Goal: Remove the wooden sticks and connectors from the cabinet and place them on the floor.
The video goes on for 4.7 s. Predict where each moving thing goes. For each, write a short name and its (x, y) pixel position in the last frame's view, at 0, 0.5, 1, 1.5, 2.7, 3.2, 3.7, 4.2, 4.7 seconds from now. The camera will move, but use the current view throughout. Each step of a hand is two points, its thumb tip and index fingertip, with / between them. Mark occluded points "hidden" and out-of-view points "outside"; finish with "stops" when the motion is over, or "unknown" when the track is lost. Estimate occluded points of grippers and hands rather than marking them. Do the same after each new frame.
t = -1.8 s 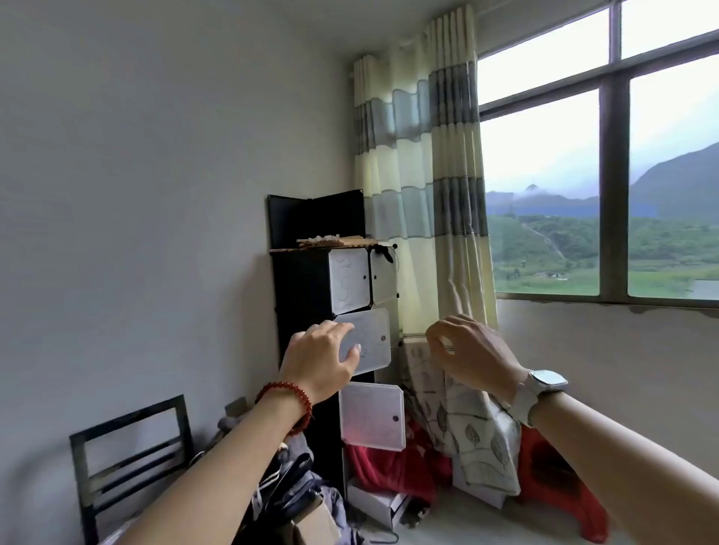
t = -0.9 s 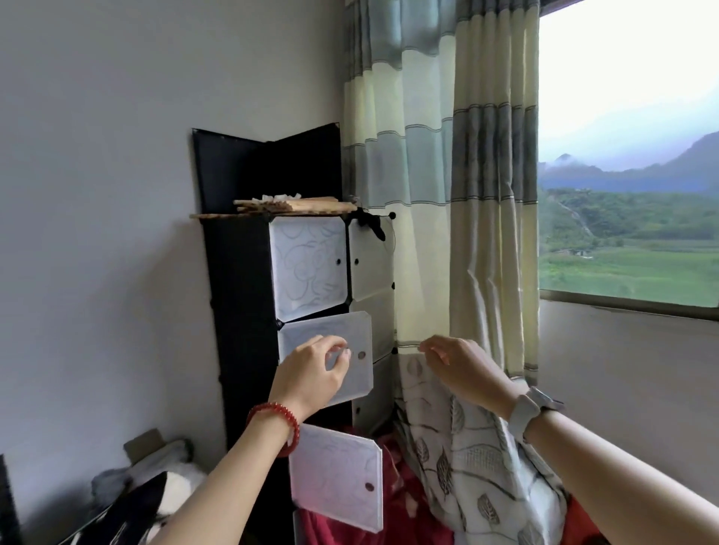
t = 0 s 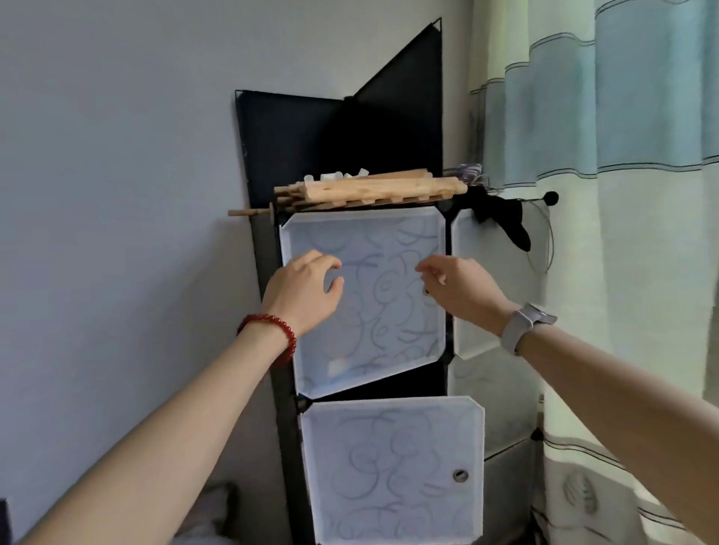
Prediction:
stack of slatted wooden panels with white connectors: (371, 189) (370, 195) (370, 195) (359, 193) (439, 225) outside hidden hidden hidden
bunch of short wooden sticks: (371, 191) (371, 187) (382, 186) (376, 184) (460, 220) hidden hidden hidden hidden
left hand: (336, 276)/(336, 267) (367, 211)/(353, 172) (359, 191)/(358, 166) (341, 204)/(335, 185) (333, 280)/(371, 239) unknown
right hand: (427, 269)/(415, 265) (396, 218)/(390, 165) (399, 191)/(393, 178) (399, 200)/(397, 172) (536, 273)/(554, 219) unknown

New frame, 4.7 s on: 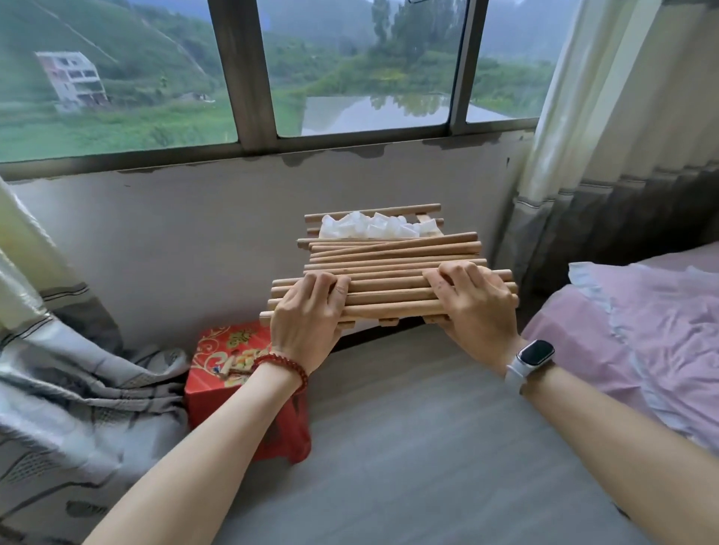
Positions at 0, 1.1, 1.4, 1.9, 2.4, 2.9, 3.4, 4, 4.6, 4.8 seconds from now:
stack of slatted wooden panels with white connectors: (384, 272) (373, 338) (369, 369) (370, 384) (371, 387) (372, 370) (372, 370) hidden hidden hidden
bunch of short wooden sticks: (391, 270) (376, 334) (370, 365) (370, 378) (374, 391) (374, 389) (374, 389) hidden hidden hidden
left hand: (332, 326)/(339, 283) (352, 361)/(359, 344) (351, 390)/(355, 375) (358, 424)/(361, 409) (363, 423)/(362, 413) (347, 345)/(344, 342) (268, 331)/(260, 328) outside unknown
right hand: (437, 308)/(435, 271) (394, 352)/(390, 339) (386, 381)/(383, 368) (394, 415)/(388, 405) (395, 416)/(386, 407) (374, 344)/(370, 346) (298, 313)/(292, 319) outside unknown

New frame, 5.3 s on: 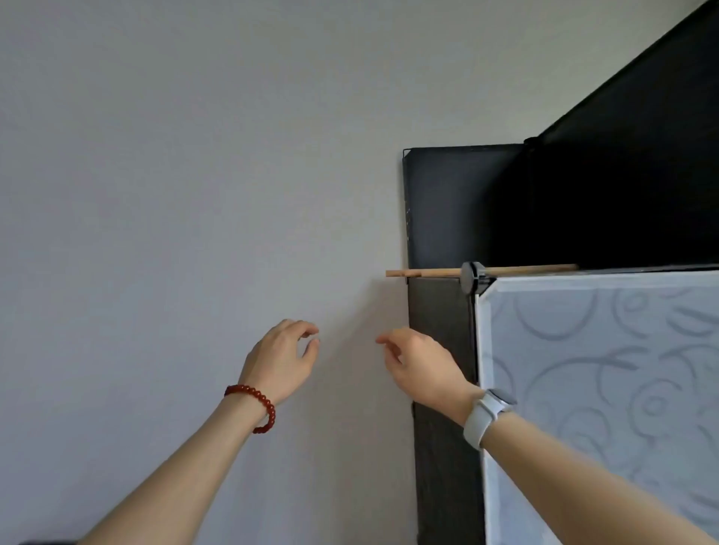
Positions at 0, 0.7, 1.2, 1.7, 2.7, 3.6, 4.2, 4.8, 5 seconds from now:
bundle of long wooden sticks: (477, 271) (441, 270) (468, 271) (460, 271) (454, 260) (386, 222) (386, 250) (379, 276) (331, 287)
left hand: (313, 335)/(317, 327) (379, 269)/(384, 256) (416, 278)/(426, 265) (417, 269)/(418, 272) (430, 262)/(435, 263) (367, 240)/(374, 237) (344, 280)/(341, 262) (320, 275)/(322, 266) (335, 271)/(324, 265)
right hand: (385, 344)/(374, 334) (412, 272)/(419, 271) (415, 271)/(419, 258) (413, 265)/(414, 253) (417, 251)/(417, 234) (378, 236)/(371, 230) (371, 269)/(377, 251) (348, 281)/(360, 275) (335, 315)/(342, 294)

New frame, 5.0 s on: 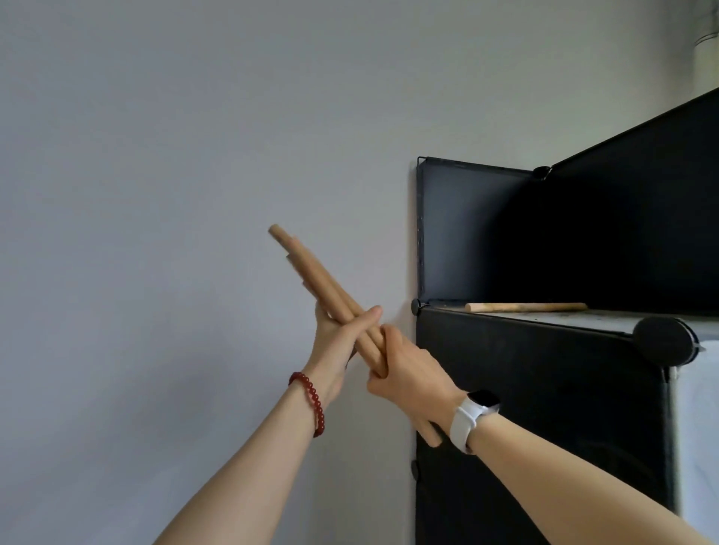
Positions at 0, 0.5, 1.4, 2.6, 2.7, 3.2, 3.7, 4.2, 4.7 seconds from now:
bundle of long wooden sticks: (351, 326) (334, 308) (347, 310) hidden hidden hidden hidden hidden hidden
single wooden stick: (526, 307) (526, 307) (501, 286) hidden hidden hidden hidden hidden hidden
left hand: (384, 308)/(349, 295) (346, 302)/(340, 286) (358, 302)/(352, 285) unknown
right hand: (371, 371)/(377, 338) (417, 306)/(408, 297) (461, 274)/(458, 269) unknown

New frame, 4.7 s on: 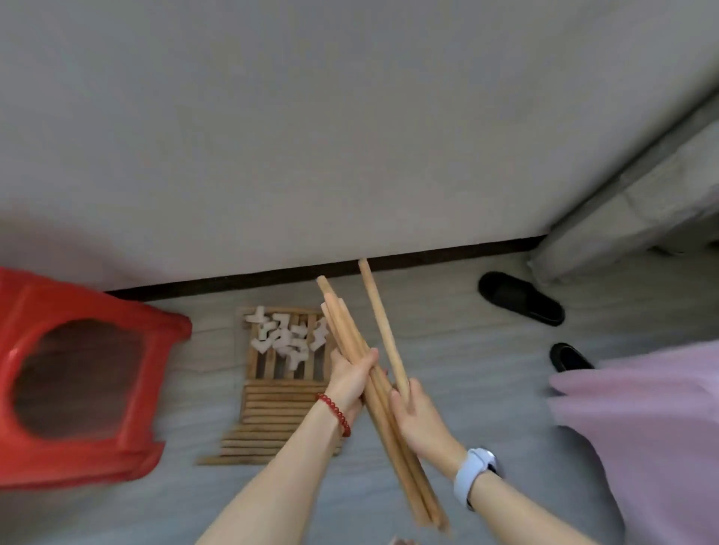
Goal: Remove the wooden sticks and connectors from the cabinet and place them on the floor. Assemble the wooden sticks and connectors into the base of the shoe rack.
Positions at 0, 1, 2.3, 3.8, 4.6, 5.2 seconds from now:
bunch of short wooden sticks: (275, 418) (275, 418) (275, 418) (275, 418) (275, 418) (290, 420)
bundle of long wooden sticks: (380, 405) (390, 398) (396, 383) stops
single wooden stick: (385, 331) (414, 364) stops
small wooden mallet: outside outside outside (336, 452) (360, 383) (354, 388)
left hand: (376, 347)/(361, 344) (396, 391)/(387, 365) outside outside/(222, 515) (311, 412)/(305, 394) (305, 458)/(288, 414)
right hand: (393, 388)/(393, 390) (416, 403)/(422, 378) outside (369, 493)/(363, 509) (367, 398)/(368, 399) (308, 410)/(312, 380)

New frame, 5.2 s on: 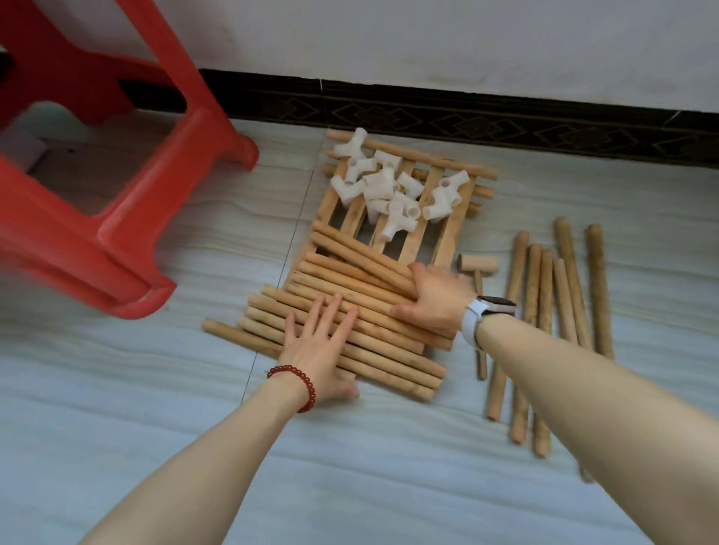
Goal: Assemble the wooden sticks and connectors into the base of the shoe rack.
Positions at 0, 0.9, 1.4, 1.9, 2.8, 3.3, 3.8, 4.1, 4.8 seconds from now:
stack of slatted wooden panels with white connectors: (382, 238) (382, 238) (382, 238) (382, 238) (382, 238) (382, 238) (382, 238) (382, 238) (378, 277)
bunch of short wooden sticks: (354, 315) (327, 337) (291, 362) (259, 417) (148, 432) (124, 441) stops
bundle of long wooden sticks: (541, 337) (541, 337) (541, 337) (541, 337) (541, 337) (540, 341) (615, 363) (622, 353) (622, 353)
single wooden stick: (600, 298) (600, 298) (600, 298) (600, 298) (600, 298) (600, 298) (658, 331) (680, 360) hidden
single wooden stick: hidden hidden hidden hidden (144, 445) (239, 483) (381, 538) (381, 538) (169, 521)
left hand: (362, 382)/(355, 299) (309, 331)/(310, 346) (289, 346)/(292, 359) (258, 374)/(196, 373) (181, 439)/(128, 389) (393, 377)/(392, 319) (420, 363)/(403, 312) (423, 428)/(403, 361) (207, 432)/(197, 420)
right hand: (390, 305)/(408, 264) (360, 350)/(365, 332) (315, 414)/(311, 359) (291, 445)/(261, 407) (361, 376)/(340, 366) (488, 333)/(527, 301) (593, 365)/(621, 340) (569, 369)/(589, 337) (402, 332)/(424, 331)

